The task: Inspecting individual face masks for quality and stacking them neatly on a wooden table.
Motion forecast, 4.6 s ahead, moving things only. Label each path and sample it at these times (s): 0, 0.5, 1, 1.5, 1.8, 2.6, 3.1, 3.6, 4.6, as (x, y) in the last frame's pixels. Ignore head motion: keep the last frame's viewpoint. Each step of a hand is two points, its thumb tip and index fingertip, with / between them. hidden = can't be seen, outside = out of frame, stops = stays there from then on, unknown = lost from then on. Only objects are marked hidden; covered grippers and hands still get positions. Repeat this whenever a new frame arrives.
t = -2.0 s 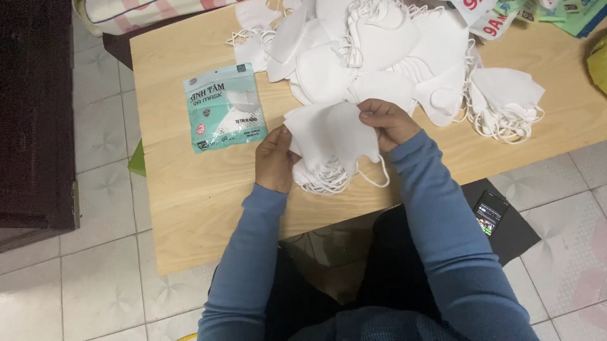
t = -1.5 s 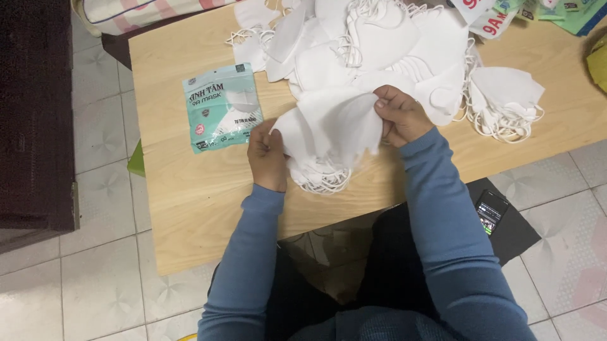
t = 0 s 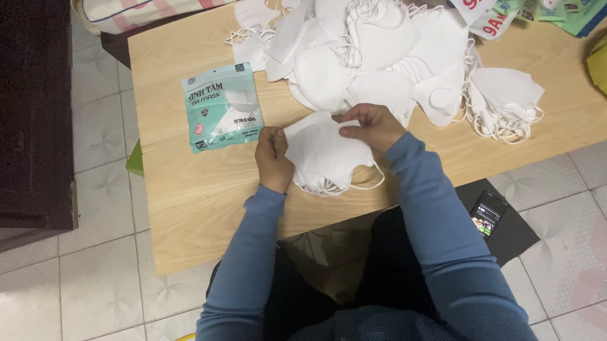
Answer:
stack of white face masks: (309, 152) (306, 149) (308, 153) (321, 146) (316, 145) (318, 143) (321, 152) (318, 155) (316, 133)
white folded face mask: (340, 150) (344, 147) (344, 144) (330, 124) hidden hidden hidden hidden hidden
white folded face mask: hidden hidden hidden (384, 90) (384, 90) (380, 91) (328, 111) (337, 118) hidden
left hand: (276, 132)/(285, 136) (270, 129)/(279, 133) (287, 128)/(290, 134) (277, 129)/(291, 134) (292, 133)/(279, 125) (287, 136)/(291, 126) (282, 123)/(297, 126) (282, 130)/(291, 130) (294, 133)/(295, 130)
right hand: (341, 132)/(342, 121) (354, 124)/(351, 116) (348, 124)/(346, 116) (353, 103)/(353, 98) (337, 114)/(336, 108) (412, 78)/(421, 69) (357, 102)/(364, 97) (367, 98)/(366, 95) (347, 108)/(342, 107)

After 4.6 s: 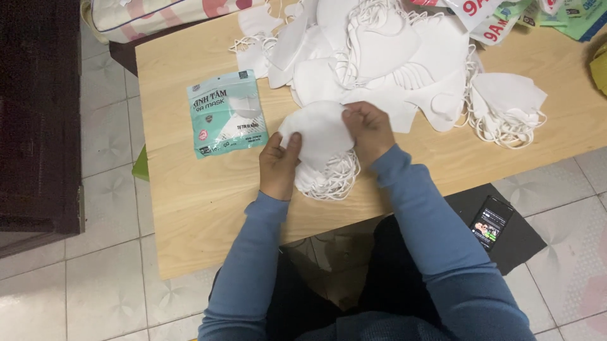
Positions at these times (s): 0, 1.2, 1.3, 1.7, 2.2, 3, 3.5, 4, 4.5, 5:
stack of white face masks: (318, 137) (269, 118) (268, 121) (268, 132) (264, 137) (288, 145) (265, 139) (285, 148) (268, 135) (253, 135)
white folded face mask: hidden (328, 142) (328, 142) (328, 142) (335, 132) (295, 148) hidden hidden hidden hidden
white folded face mask: hidden hidden hidden hidden hidden hidden (327, 125) (303, 140) hidden hidden
left hand: (295, 137)/(297, 135) (237, 126)/(242, 115) (237, 127)/(241, 116) (238, 128)/(231, 121) (239, 136)/(249, 125) (268, 134)/(265, 127) (243, 137)/(250, 125) (282, 134)/(274, 129) (239, 134)/(239, 132) (229, 138)/(238, 125)
right hand: (348, 112)/(343, 112) (408, 101)/(449, 73) (409, 102)/(455, 68) (333, 144)/(341, 113) (347, 118)/(354, 105) (316, 132)/(321, 109) (349, 112)/(348, 103) (320, 135)/(319, 132) (329, 136)/(332, 115) (336, 124)/(337, 107)

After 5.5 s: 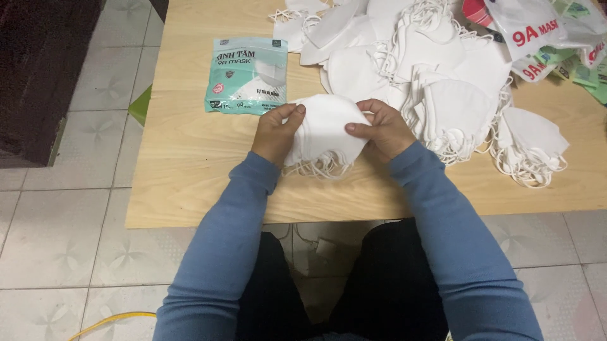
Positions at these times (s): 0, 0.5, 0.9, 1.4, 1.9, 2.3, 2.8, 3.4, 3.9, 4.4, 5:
stack of white face masks: (321, 131) (311, 126) (324, 125) (327, 122) (339, 128) (334, 124) (351, 131) (344, 134) (333, 125) (297, 102) (294, 106)
white folded face mask: (337, 125) (367, 87) (334, 114) hidden hidden hidden hidden hidden hidden hidden hidden
white folded face mask: hidden hidden hidden hidden hidden hidden hidden hidden hidden (343, 125) (348, 106)
left hand: (296, 109)/(302, 109) (286, 103)/(296, 108) (307, 105)/(303, 113) (299, 109)/(285, 75) (323, 107)/(321, 104) (321, 108)/(322, 112) (330, 106)/(336, 110) (328, 109)/(342, 113) (319, 103)/(326, 101) (275, 94)/(276, 85) (282, 97)/(268, 70)
right hand: (346, 127)/(353, 110) (403, 88)/(399, 84) (360, 109)/(357, 104) (434, 119)/(450, 103) (408, 108)/(405, 98) (337, 134)/(333, 124) (426, 129)/(429, 119) (366, 126)/(362, 121) (352, 127)/(347, 118) (359, 134)/(372, 112) (386, 97)/(386, 95)

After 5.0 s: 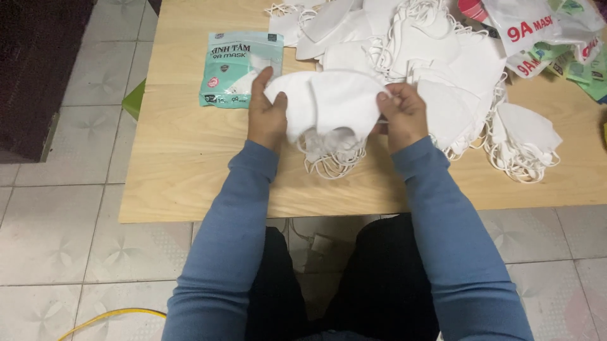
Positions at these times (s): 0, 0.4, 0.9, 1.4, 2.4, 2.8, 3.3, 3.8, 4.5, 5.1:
stack of white face masks: (292, 102) (324, 116) (297, 103) (294, 102) (301, 107) (296, 104) (284, 98) (319, 118) (294, 100) (318, 114)
white folded face mask: (346, 102) (332, 114) hidden hidden hidden hidden hidden hidden hidden hidden
white folded face mask: hidden hidden hidden hidden (337, 128) (337, 128) (353, 101) (333, 113) hidden hidden
left hand: (280, 93)/(267, 66) (307, 96)/(288, 73) (272, 91)/(281, 79) (269, 91)/(279, 80) (276, 90)/(280, 79) (268, 87)/(277, 75) (261, 85)/(268, 71) (310, 101)/(301, 83) (274, 93)/(280, 81) (303, 88)/(293, 85)
right hand: (384, 94)/(384, 91) (356, 105)/(357, 103) (355, 128)/(371, 107) (357, 128)/(367, 110) (351, 115)/(363, 105) (350, 128)/(361, 114) (365, 105)/(374, 98) (337, 118)/(346, 114) (353, 128)/(360, 117) (357, 106)/(359, 103)

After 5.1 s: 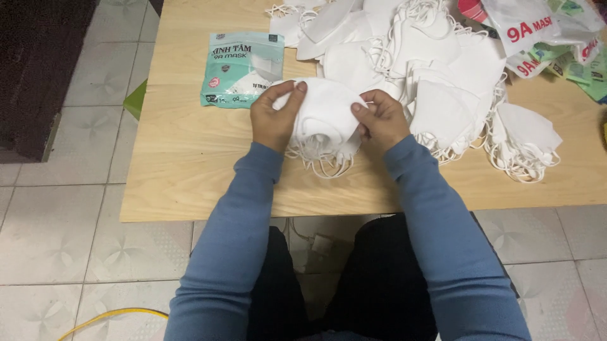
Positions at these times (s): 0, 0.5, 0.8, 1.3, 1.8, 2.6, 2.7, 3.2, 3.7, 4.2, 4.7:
stack of white face masks: (318, 114) (300, 102) (295, 99) (290, 96) (285, 84) (299, 107) (296, 108) (287, 101) (321, 115) (294, 104) (290, 103)
white folded face mask: hidden (332, 133) (332, 133) (332, 123) (342, 89) hidden hidden hidden hidden hidden hidden
white folded face mask: hidden hidden hidden hidden (335, 137) (335, 137) (335, 137) (338, 118) (331, 109) hidden hidden
left hand: (303, 88)/(293, 85) (278, 98)/(268, 61) (274, 91)/(283, 80) (268, 90)/(276, 77) (259, 75)/(256, 68) (280, 88)/(282, 84) (277, 89)/(278, 81) (268, 89)/(279, 79) (308, 89)/(299, 89) (267, 82)/(267, 78) (265, 81)/(264, 77)
right hand: (357, 106)/(359, 102) (350, 130)/(360, 117) (351, 135)/(358, 125) (356, 123)/(361, 117) (369, 101)/(371, 98) (348, 122)/(355, 113) (350, 127)/(363, 113) (366, 110)/(370, 106) (352, 101)/(354, 99) (349, 136)/(361, 118) (355, 131)/(356, 126)

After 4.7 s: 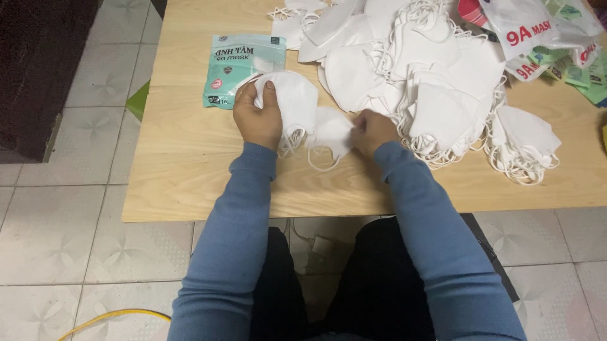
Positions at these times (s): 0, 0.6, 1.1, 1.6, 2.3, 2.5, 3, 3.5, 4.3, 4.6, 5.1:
stack of white face masks: (292, 104) (319, 119) (314, 114) (317, 119) (327, 131) (330, 127) (341, 128) (336, 131) (330, 123) (332, 123) (339, 140)
white folded face mask: (332, 131) (328, 114) hidden hidden hidden hidden hidden hidden hidden hidden hidden
left hand: (267, 82)/(267, 78) (285, 78)/(299, 92) (291, 99)/(294, 81) (293, 101)/(301, 93) (306, 101)/(311, 101) (302, 95)/(307, 100) (313, 103)/(316, 105) (318, 102)/(321, 107) (300, 97)/(308, 100) (304, 100)/(306, 96) (338, 106)/(338, 102)
right hand: (356, 133)/(358, 127) (353, 112)/(357, 100) (427, 102)/(450, 90) (427, 99)/(431, 92) (354, 109)/(357, 94) (413, 111)/(439, 92) (430, 114)/(433, 108) (367, 110)/(368, 103) (415, 123)/(433, 105) (421, 117)/(426, 108) (358, 114)/(357, 107)

